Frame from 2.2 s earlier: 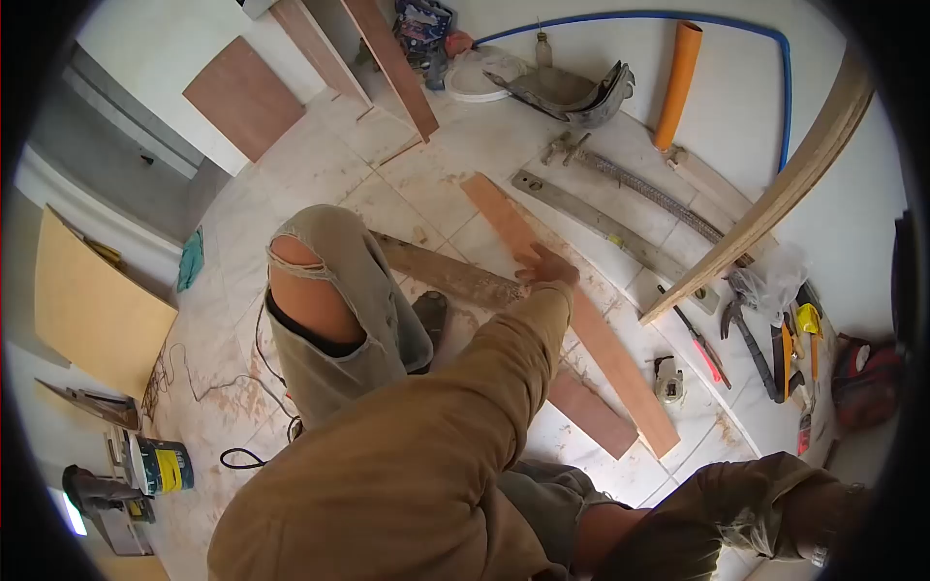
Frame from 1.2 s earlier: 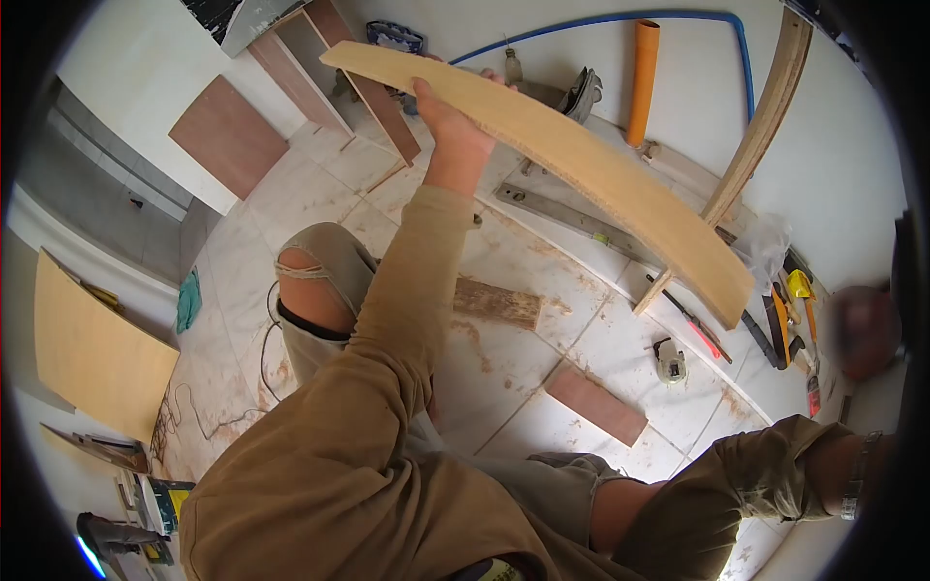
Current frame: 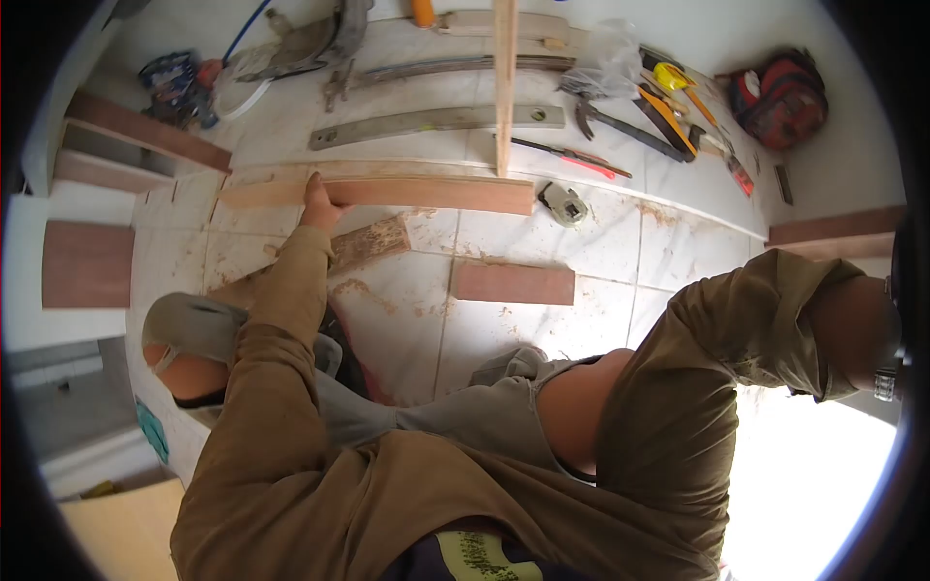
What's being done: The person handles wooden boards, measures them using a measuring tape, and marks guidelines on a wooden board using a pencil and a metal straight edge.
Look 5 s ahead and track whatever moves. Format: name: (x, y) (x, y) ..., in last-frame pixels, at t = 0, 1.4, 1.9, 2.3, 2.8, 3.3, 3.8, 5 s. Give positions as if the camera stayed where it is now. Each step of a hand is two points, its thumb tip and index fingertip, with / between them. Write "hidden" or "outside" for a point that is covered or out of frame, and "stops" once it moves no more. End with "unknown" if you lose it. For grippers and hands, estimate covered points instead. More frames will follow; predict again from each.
long plywood strip, reddish on one face: (378, 192) hidden hidden hidden (188, 248) stops
shorter pale plywood strip: hidden outside outside (661, 559) (777, 478) outside outside hidden
left hand: (316, 170)/(325, 184) (456, 121)/(452, 116) unknown

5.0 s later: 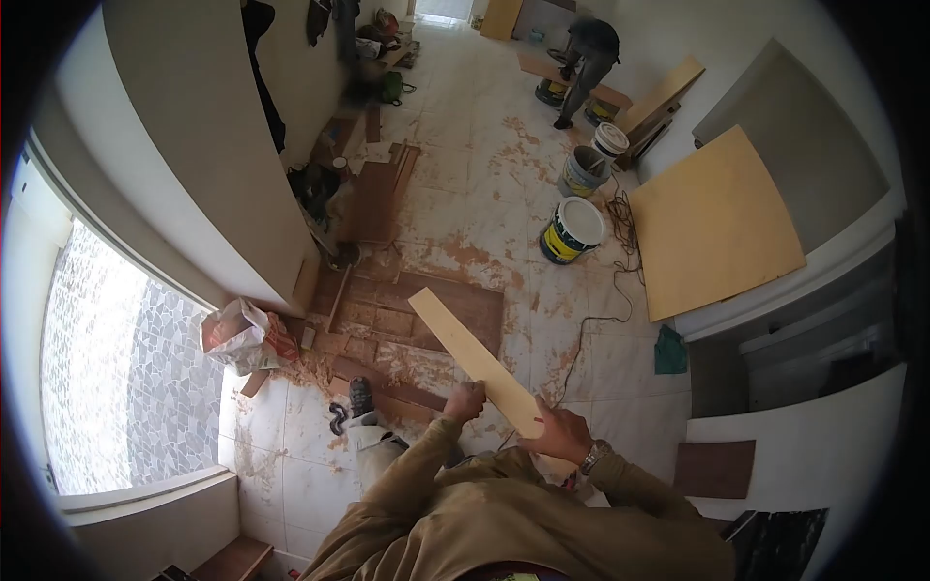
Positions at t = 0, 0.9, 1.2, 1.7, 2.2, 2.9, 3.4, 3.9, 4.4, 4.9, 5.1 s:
shorter pale plywood strip: (477, 363) (497, 475) (506, 475) (543, 453) (557, 456) (636, 347) (665, 294) (648, 247) (607, 185) (551, 96) (533, 75)
red pencil: (539, 420) hidden hidden hidden hidden hidden (670, 295) (645, 242) (595, 154) (550, 93) (535, 75)
left hand: (482, 381)/(482, 399) (325, 340)/(319, 346) (384, 318)/(385, 319) (439, 379)/(429, 373) (500, 362)/(478, 361) (659, 260)/(655, 266) (671, 227)/(666, 230) (583, 177)/(581, 174) (533, 70)/(533, 71) (439, 89)/(433, 97) (434, 71)/(429, 78)
right hand: (525, 443)/(540, 399) (480, 503)/(486, 520) (488, 503)/(487, 511) (559, 464)/(536, 469) (571, 454)/(552, 447) (647, 344)/(631, 349) (668, 288)/(665, 301) (640, 236)/(644, 247) (602, 175)/(604, 186) (548, 91)/(551, 100) (532, 71)/(535, 78)

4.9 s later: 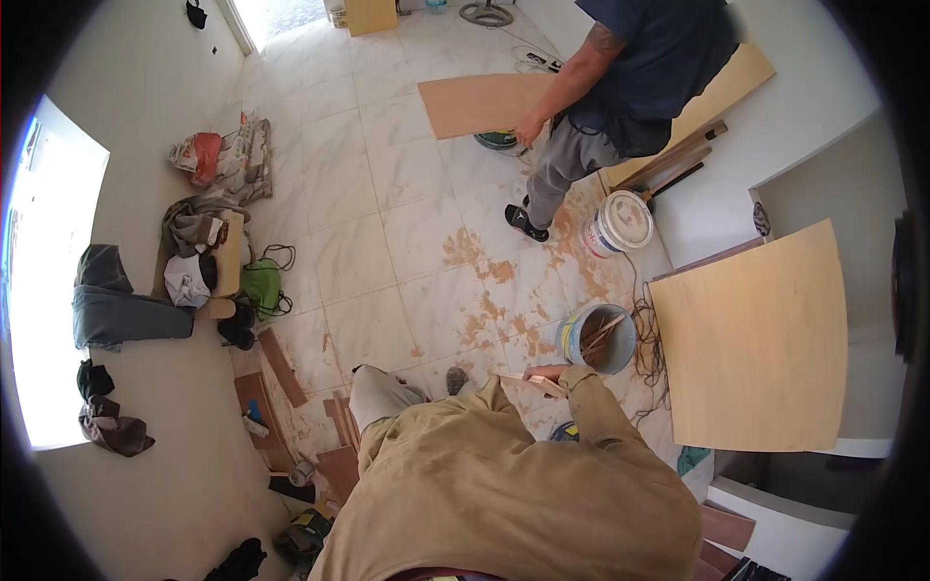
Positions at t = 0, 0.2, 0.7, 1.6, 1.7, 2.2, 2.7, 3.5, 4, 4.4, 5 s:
shorter pale plywood strip: (538, 383) (483, 313) (382, 223) (354, 46) (358, 45) (360, 19) (319, 14) (278, 52) (253, 76) (255, 107) (492, 330)
red pencil: (534, 369) (488, 310) (420, 170) (357, 45) hidden hidden hidden hidden hidden hidden (334, 376)
left hand: (354, 506)/(353, 505) (311, 436)/(313, 436) (199, 173)/(203, 169) (256, 54)/(260, 58) (280, 16)/(282, 17) outside outside outside (323, 30)/(336, 43) (278, 92)/(283, 110) (512, 312)/(484, 327)
right hand: (530, 375)/(538, 385) (478, 308)/(490, 321) (372, 213)/(381, 233) (354, 38)/(355, 50) (353, 41)/(354, 53) (363, 12)/(363, 24) (316, 10)/(312, 20) (268, 51)/(270, 54) (245, 76)/(255, 74) (240, 95)/(255, 96) (349, 379)/(358, 370)

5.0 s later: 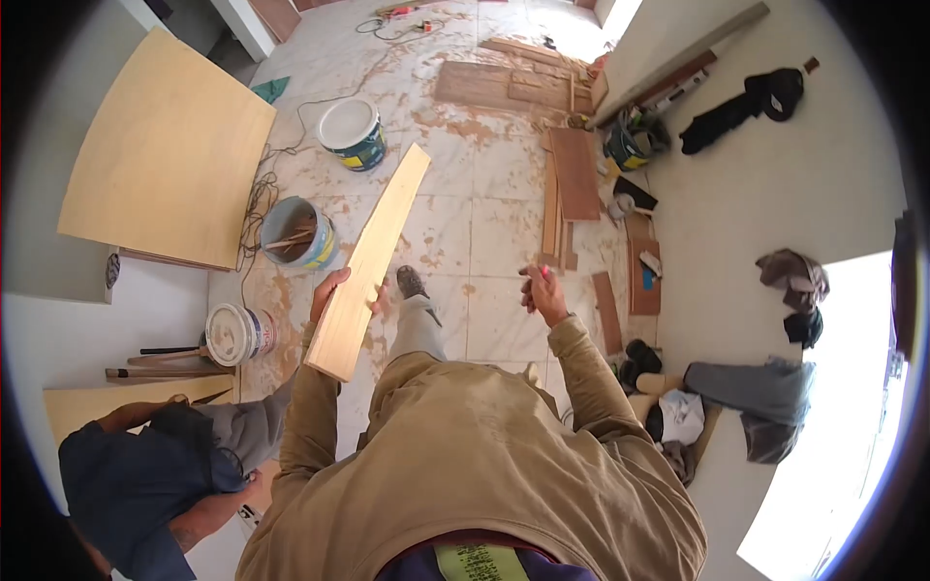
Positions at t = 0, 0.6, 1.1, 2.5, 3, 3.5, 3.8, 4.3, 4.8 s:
shorter pale plywood strip: (371, 261) outside outside outside outside outside outside outside outside
red pencil: (546, 276) hidden hidden hidden outside outside outside outside outside
left hand: (344, 269)/(378, 269) outside outside outside outside outside outside outside outside
right hand: (531, 268)/(521, 275) (559, 191)/(555, 199) outside/(482, 1) outside outside outside outside outside outside

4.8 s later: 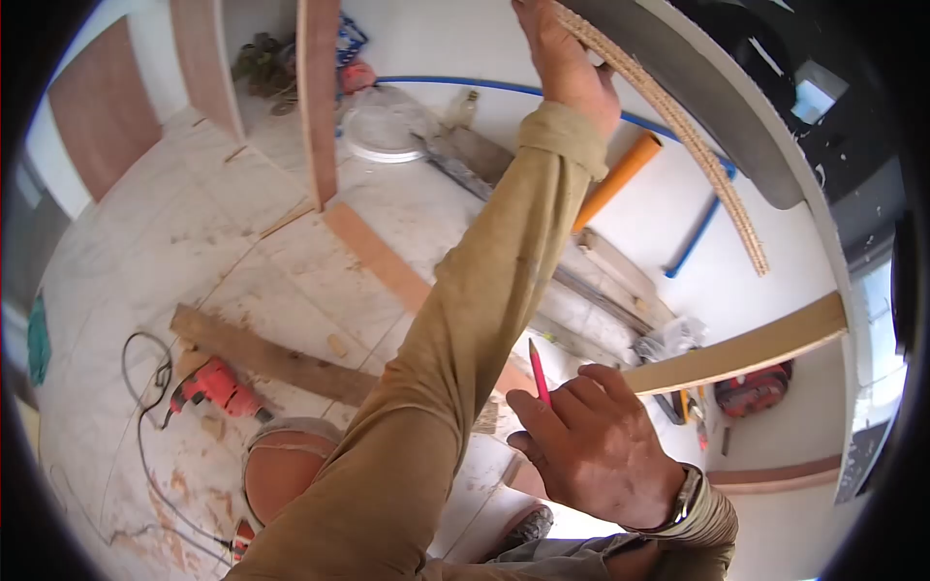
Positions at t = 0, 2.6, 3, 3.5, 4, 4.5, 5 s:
shorter pale plywood strip: (647, 90) hidden (587, 210) (569, 210) (489, 308) (399, 333) (319, 288)
red pencil: (539, 375) hidden (705, 416) (677, 360) (620, 415) (592, 409) (559, 432)

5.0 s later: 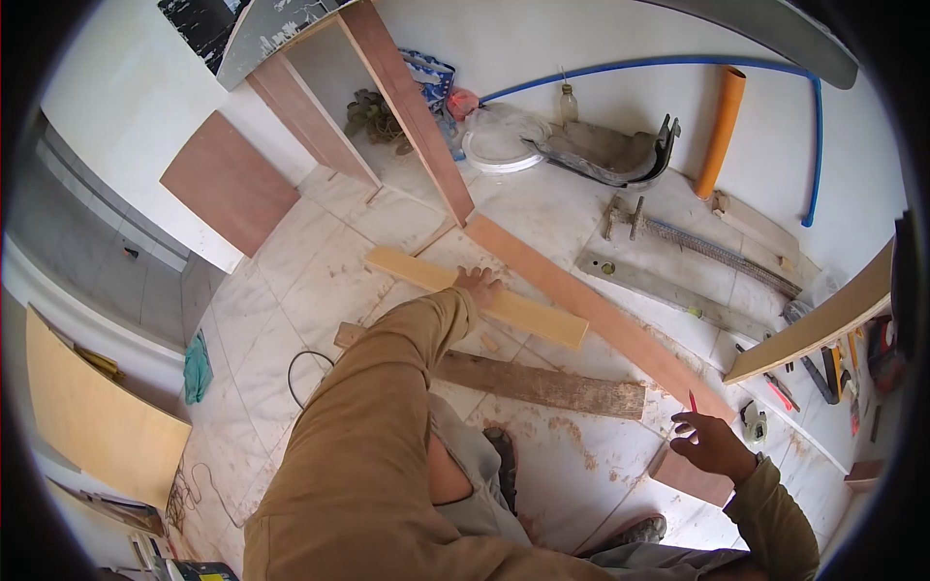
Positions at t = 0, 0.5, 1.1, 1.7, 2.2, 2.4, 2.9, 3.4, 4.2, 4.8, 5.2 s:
shorter pale plywood strip: (477, 298) (504, 322) stops
red pencil: (693, 408) (692, 431) hidden hidden hidden hidden hidden (687, 401) (764, 428) (788, 436) (870, 411)
tape measure: (753, 423) (753, 423) (753, 423) (753, 423) (753, 423) (753, 423) (753, 423) (753, 423) (753, 423) (767, 437) (825, 436)
left hand: (474, 311)/(495, 287) (488, 187)/(487, 186) (737, 119)/(736, 106) (885, 284)/(883, 236) (593, 214)/(593, 206) (517, 244)/(514, 240) (550, 227)/(550, 226) (551, 229)/(560, 232) (574, 223)/(575, 215) (612, 265)/(605, 264) (831, 442)/(826, 421)
right hand: (675, 446)/(677, 422) (675, 460)/(676, 438) (697, 440)/(706, 459) (679, 456)/(675, 447) (622, 471)/(634, 466) (642, 470)/(660, 465) (624, 450)/(647, 438) (670, 447)/(684, 432) (856, 443)/(845, 442) (755, 441)/(775, 425) (809, 461)/(848, 408)

